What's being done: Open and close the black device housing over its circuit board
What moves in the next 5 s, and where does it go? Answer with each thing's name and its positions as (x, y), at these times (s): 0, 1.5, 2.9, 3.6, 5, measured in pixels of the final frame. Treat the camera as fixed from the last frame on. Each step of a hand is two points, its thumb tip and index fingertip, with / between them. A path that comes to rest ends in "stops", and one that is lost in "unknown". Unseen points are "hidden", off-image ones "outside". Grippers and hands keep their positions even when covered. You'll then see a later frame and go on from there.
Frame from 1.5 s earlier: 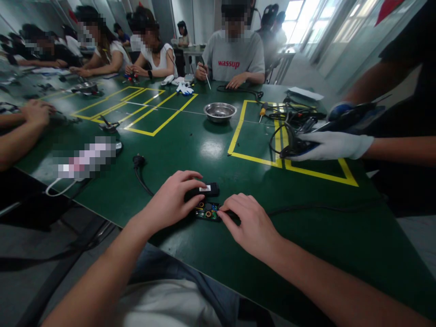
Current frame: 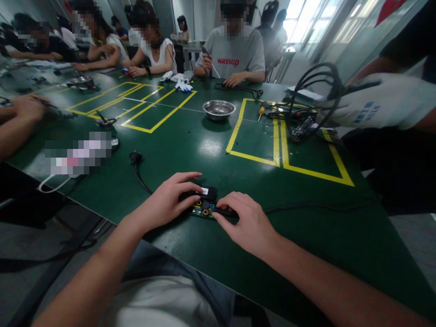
black housing cover with white label: (205, 193) (202, 192) (202, 190) (207, 210) (206, 210)
left hand: (197, 196)/(202, 195) (183, 209)/(194, 206) (196, 195)/(201, 186) (197, 217)/(196, 220) (196, 217)/(203, 215)
right hand: (215, 213)/(216, 212) (220, 208)/(219, 215) (222, 211)/(221, 207) (213, 218)/(210, 198) (212, 219)/(211, 206)

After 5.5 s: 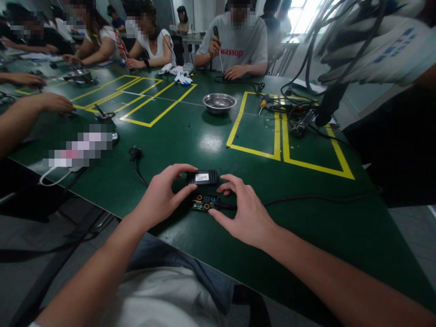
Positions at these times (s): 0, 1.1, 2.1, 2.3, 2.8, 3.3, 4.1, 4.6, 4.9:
black housing cover with white label: (202, 177) (209, 186) (206, 198) (205, 198) (206, 193) (204, 180) stops
left hand: (195, 185)/(196, 171) (188, 202)/(190, 206) (199, 204)/(206, 197) (199, 204)/(206, 197) (199, 199)/(204, 193) (195, 185)/(199, 180) (188, 197)/(191, 195) (192, 189)/(199, 187) (201, 184)/(206, 179)
right hand: (215, 209)/(216, 181) (221, 202)/(220, 209) (223, 209)/(219, 192) (215, 205)/(213, 195) (215, 205)/(212, 190) (219, 201)/(216, 200) (223, 199)/(219, 204) (223, 200)/(222, 206) (223, 203)/(218, 191)

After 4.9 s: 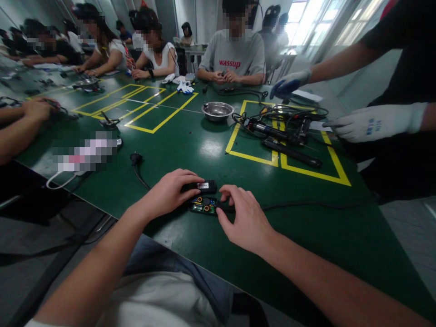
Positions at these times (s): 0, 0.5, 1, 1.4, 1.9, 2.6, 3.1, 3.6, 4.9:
black housing cover with white label: (204, 186) (204, 203) (204, 206) (202, 208) (200, 209) (203, 209) (203, 202) (203, 188) (203, 188)
left hand: (201, 189)/(206, 184) (196, 212)/(206, 205) (197, 214)/(207, 206) (195, 216)/(204, 206) (195, 215)/(203, 208) (198, 216)/(206, 209) (198, 209)/(203, 199) (191, 199)/(191, 190) (188, 203)/(188, 208)
right hand: (222, 208)/(218, 196) (215, 212)/(213, 201) (213, 214)/(212, 204) (211, 217)/(211, 206) (211, 218)/(210, 206) (212, 218)/(212, 208) (213, 217)/(214, 199) (217, 210)/(216, 211) (222, 208)/(221, 214)

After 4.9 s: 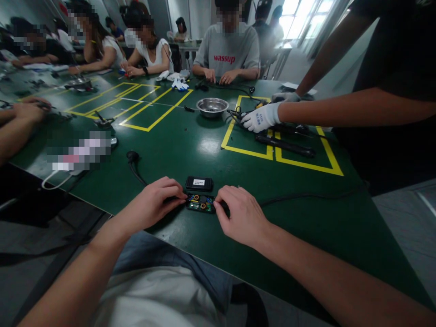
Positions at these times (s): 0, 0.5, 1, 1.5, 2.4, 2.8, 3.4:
black housing cover with white label: (199, 183) (200, 182) (203, 200) (202, 199) (200, 183) stops
left hand: (184, 199)/(185, 203) (199, 188)/(205, 183) (197, 205)/(208, 201) (200, 205)/(206, 201) (189, 200)/(187, 203) (189, 197)/(189, 200) (199, 186)/(206, 180)
right hand: (218, 202)/(217, 208) (217, 202)/(214, 204) (208, 208)/(209, 188) (207, 207)/(209, 198) (214, 203)/(213, 203) (215, 201)/(214, 203) (217, 201)/(217, 206)

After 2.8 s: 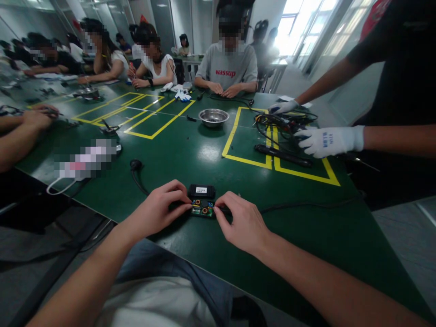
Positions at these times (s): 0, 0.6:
left hand: (191, 204)/(191, 207) (200, 193)/(207, 188)

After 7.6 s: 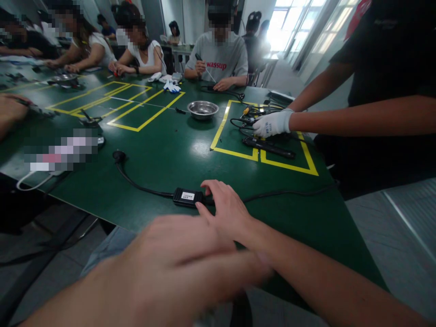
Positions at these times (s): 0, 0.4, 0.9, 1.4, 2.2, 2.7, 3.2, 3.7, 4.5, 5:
black housing cover with white label: (188, 197) (187, 199) (188, 200) (189, 200) (191, 181) (191, 181) (191, 181) (187, 192) (189, 200) (189, 184)
right hand: (198, 204)/(198, 192) (198, 205)/(200, 200) (199, 207)/(202, 204) (198, 212)/(200, 190) (200, 208)/(202, 205) (204, 200)/(204, 202) (207, 197)/(205, 203) (204, 207)/(202, 183) (193, 208)/(194, 196) (203, 206)/(201, 205)

